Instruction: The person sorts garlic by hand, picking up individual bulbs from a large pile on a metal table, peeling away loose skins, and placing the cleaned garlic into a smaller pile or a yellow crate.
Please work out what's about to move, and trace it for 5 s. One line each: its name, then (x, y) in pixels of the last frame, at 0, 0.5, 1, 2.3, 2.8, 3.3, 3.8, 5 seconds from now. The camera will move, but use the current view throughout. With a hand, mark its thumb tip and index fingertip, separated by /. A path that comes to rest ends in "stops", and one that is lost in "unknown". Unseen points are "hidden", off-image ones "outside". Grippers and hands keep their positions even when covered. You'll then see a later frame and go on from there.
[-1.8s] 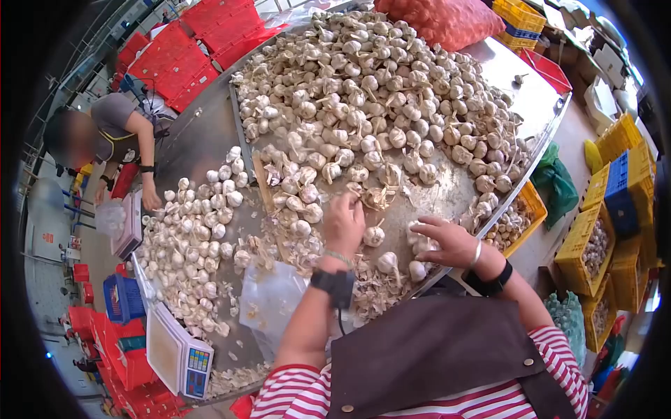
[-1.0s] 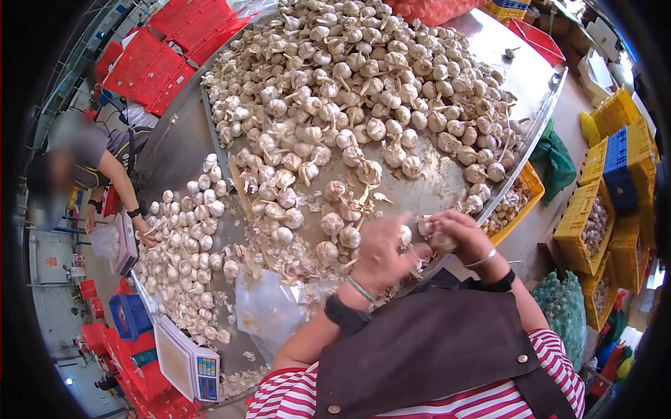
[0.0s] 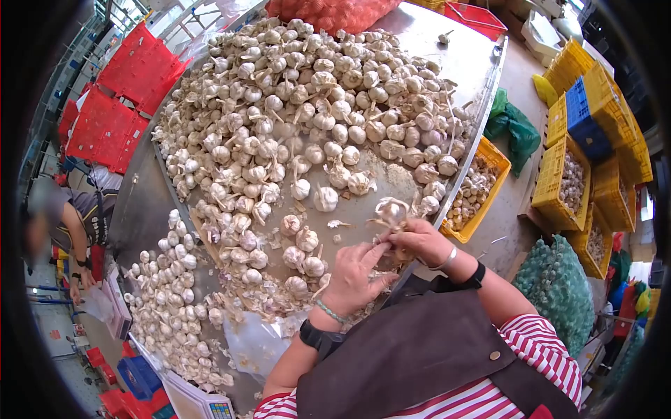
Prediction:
garlic bulb: (391, 213) (399, 228) (336, 239) (239, 288) (165, 301) hidden hidden hidden
long dry garlic stalk: hidden (408, 266) (400, 215) hidden hidden hidden hidden hidden
garlic bulb: hidden hidden hidden hidden (408, 157) (393, 135) (482, 133) hidden
garlic bulb: (294, 257) (294, 257) (294, 257) (294, 257) (294, 257) (294, 257) (291, 254) (303, 270)
garlic bulb: hidden hidden hidden hidden (406, 164) (406, 164) (406, 164) (398, 177)
left hand: (394, 270)/(383, 246) (381, 222)/(395, 220) (339, 232)/(338, 225) (208, 275)/(231, 275) (158, 305)/(161, 298) (258, 277)/(252, 273) (299, 262)/(285, 250) (282, 269)/(299, 256)
right hand: (391, 235)/(385, 245) (415, 278)/(410, 282) (465, 191)/(455, 213) (512, 186)/(518, 160) (438, 155)/(436, 142) (403, 141)/(393, 130) (477, 146)/(485, 123) (400, 170)/(394, 173)

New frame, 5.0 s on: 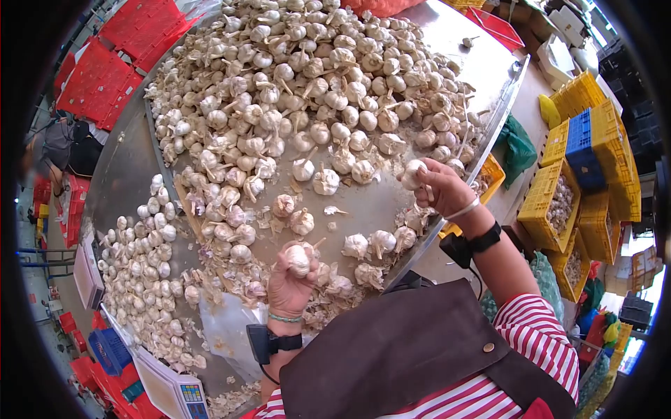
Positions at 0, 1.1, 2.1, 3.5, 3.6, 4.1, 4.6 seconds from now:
garlic bulb: (298, 259) (303, 285) (340, 261) (141, 293) hidden hidden hidden
left hand: (276, 255)/(295, 243) (275, 276)/(302, 265) (338, 288)/(346, 264) (127, 296)/(132, 282) (153, 273)/(152, 269) (251, 241)/(244, 228) (209, 201)/(210, 200)
right hand: (419, 167)/(410, 169) (369, 254)/(361, 241) (376, 245)/(378, 239) (334, 245)/(324, 227) (321, 230)/(313, 213) (240, 190)/(230, 181) (248, 129)/(240, 136)

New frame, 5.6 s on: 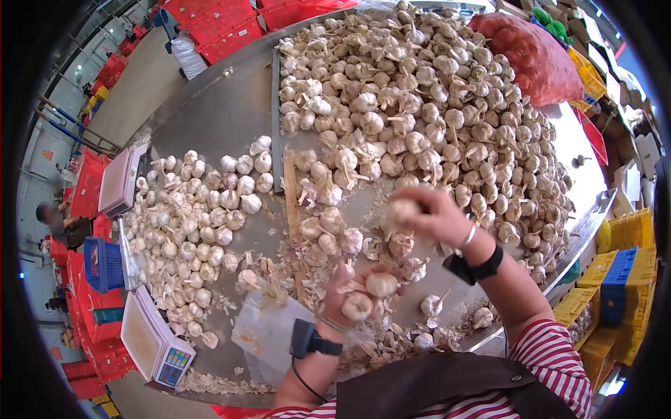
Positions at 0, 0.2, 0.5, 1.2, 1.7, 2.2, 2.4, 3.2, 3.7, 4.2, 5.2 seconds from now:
garlic bulb: (382, 284) (389, 306) (281, 253) hidden hidden hidden hidden hidden hidden hidden hidden
garlic bulb: (358, 306) (365, 320) (274, 281) hidden hidden hidden hidden hidden hidden hidden hidden
garlic bulb: (404, 213) (357, 291) (251, 254) hidden hidden hidden hidden hidden hidden hidden hidden
garlic bulb: hidden hidden hidden (406, 195) (422, 222) (215, 210) hidden hidden hidden hidden hidden
garlic bulb: hidden hidden hidden (338, 193) (389, 275) (195, 204) hidden hidden hidden hidden hidden
left hand: (344, 259)/(390, 261) (332, 277)/(378, 260) (230, 248)/(273, 216) (348, 202)/(337, 182) (366, 248)/(392, 245) (213, 213)/(213, 210) (322, 246)/(301, 222) (391, 266)/(366, 242) (446, 315)/(417, 300) (443, 303)/(410, 292) (459, 265)/(432, 245)
right hand: (397, 224)/(391, 206) (360, 301)/(343, 272) (366, 196)/(363, 177) (408, 204)/(406, 195) (409, 240)/(412, 217) (486, 131)/(504, 110) (484, 135)/(498, 117) (429, 293)/(418, 245) (532, 158)/(542, 133) (496, 216)/(500, 175) (530, 260)/(533, 217)

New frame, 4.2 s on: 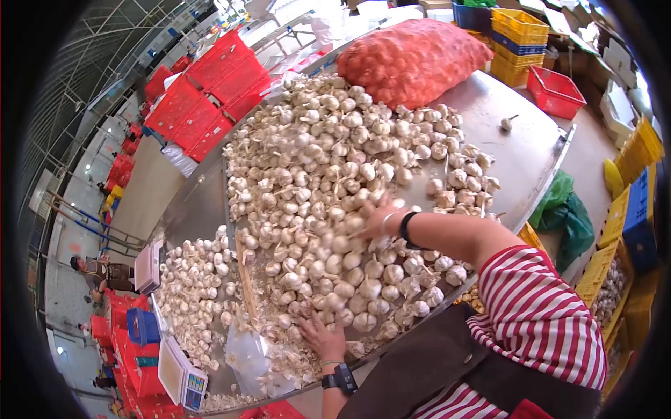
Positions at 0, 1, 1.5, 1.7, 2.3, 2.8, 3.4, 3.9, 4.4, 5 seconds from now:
garlic bulb: hidden hidden hidden hidden (370, 265) (374, 261) (342, 337) (377, 273) (359, 326) hidden
left hand: (342, 319)/(313, 312) (342, 286)/(317, 274) (309, 295)/(287, 287) (329, 320)/(299, 309) (375, 272)/(371, 261) (384, 264)/(370, 259) (342, 325)/(346, 325) (392, 293)/(387, 287) (330, 311)/(343, 297) (284, 365)/(304, 347)
right hand: (355, 239)/(363, 200) (425, 265)/(426, 221) (367, 331)/(347, 307) (426, 247)/(420, 233) (503, 255)/(495, 240) (470, 248)/(466, 233) (460, 260)/(455, 254) (458, 279)/(446, 274) (425, 264)/(413, 255) (302, 375)/(280, 365)

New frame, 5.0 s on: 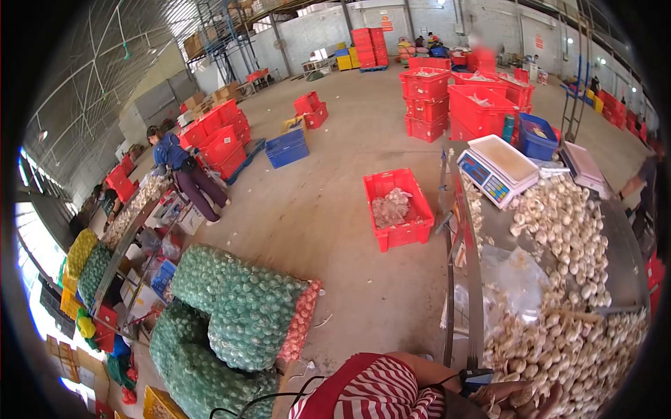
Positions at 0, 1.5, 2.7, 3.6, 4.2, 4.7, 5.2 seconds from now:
handful of garlic bulbs: hidden hidden hidden hidden (547, 392) (540, 359) hidden
left hand: (533, 378)/(532, 404) (552, 293)/(550, 292) (518, 337)/(520, 335) (542, 390)/(543, 386) (541, 396)/(547, 394) (557, 339)/(549, 363) (578, 301)/(577, 301)
right hand: (523, 402)/(540, 383) (526, 364)/(519, 367) outside outside outside (546, 392)/(557, 392) (528, 404)/(540, 401)

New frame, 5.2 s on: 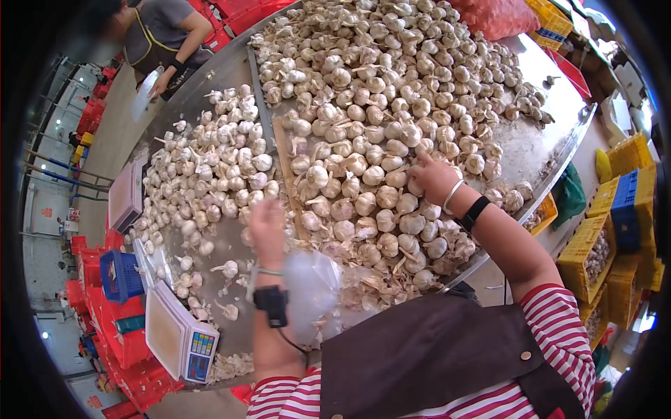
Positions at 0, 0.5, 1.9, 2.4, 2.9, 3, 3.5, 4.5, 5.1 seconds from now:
garlic bulb: hidden hidden (431, 224) (480, 230) hidden hidden hidden hidden hidden
garlic bulb: hidden hidden hidden (416, 239) (398, 221) (391, 219) (367, 238) (313, 277) hidden
garlic bulb: hidden hidden (438, 206) (438, 206) (438, 206) (435, 208) (432, 200) (332, 249) hidden
left hand: (279, 205)/(277, 202) (410, 248)/(418, 221) (428, 239)/(423, 218) (425, 237)/(424, 218) (399, 227)/(395, 209) (398, 225)/(390, 206) (398, 247)/(398, 239) (271, 246)/(304, 241) (328, 181)/(316, 163)
right hand: (426, 191)/(416, 174) (481, 214)/(470, 220) (436, 241)/(442, 215) (480, 244)/(488, 216) (462, 218)/(458, 202) (441, 219)/(438, 206) (435, 209)/(435, 191) (396, 245)/(386, 218) (393, 182)/(402, 158)

